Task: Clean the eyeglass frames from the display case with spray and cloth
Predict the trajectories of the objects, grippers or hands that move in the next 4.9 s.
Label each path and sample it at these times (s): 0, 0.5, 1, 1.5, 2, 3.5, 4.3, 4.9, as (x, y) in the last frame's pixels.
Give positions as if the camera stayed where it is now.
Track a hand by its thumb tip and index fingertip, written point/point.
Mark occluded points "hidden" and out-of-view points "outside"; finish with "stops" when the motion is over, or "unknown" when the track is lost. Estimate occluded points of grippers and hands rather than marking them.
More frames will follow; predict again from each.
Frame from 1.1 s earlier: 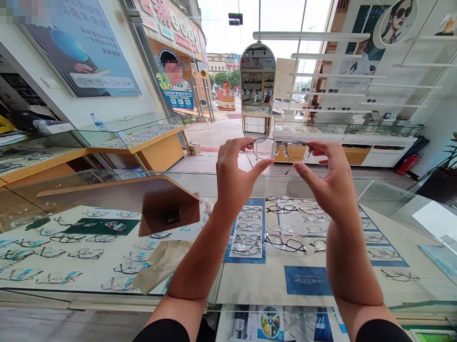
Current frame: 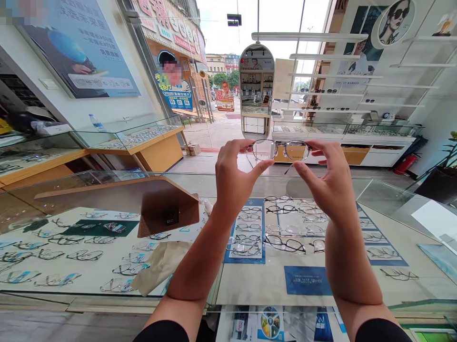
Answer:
thin-rimmed round eyeglasses: (281, 149) (281, 146) (282, 147) (279, 145) (279, 145) (279, 148) (280, 167) (256, 203)
left hand: (272, 161)/(256, 144) (271, 158)/(254, 139) (270, 159)/(256, 141) (270, 157)/(247, 135) (268, 157)/(246, 134) (270, 159)/(250, 133) (275, 171)/(290, 176) (271, 205)/(285, 216)
right hand: (296, 163)/(304, 143) (298, 162)/(307, 138) (298, 162)/(307, 139) (319, 152)/(316, 136) (318, 147)/(309, 144) (319, 148)/(310, 149) (284, 183)/(283, 164) (274, 218)/(274, 215)

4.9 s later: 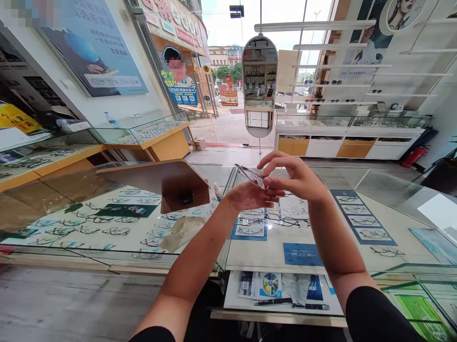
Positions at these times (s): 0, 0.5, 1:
thin-rimmed round eyeglasses: (253, 176) (277, 192) (277, 191)
left hand: (265, 178)/(277, 189) (242, 233)/(237, 233) (242, 236)/(237, 236)
right hand: (264, 182)/(265, 182) (281, 197)/(281, 197) (283, 201)/(284, 201)

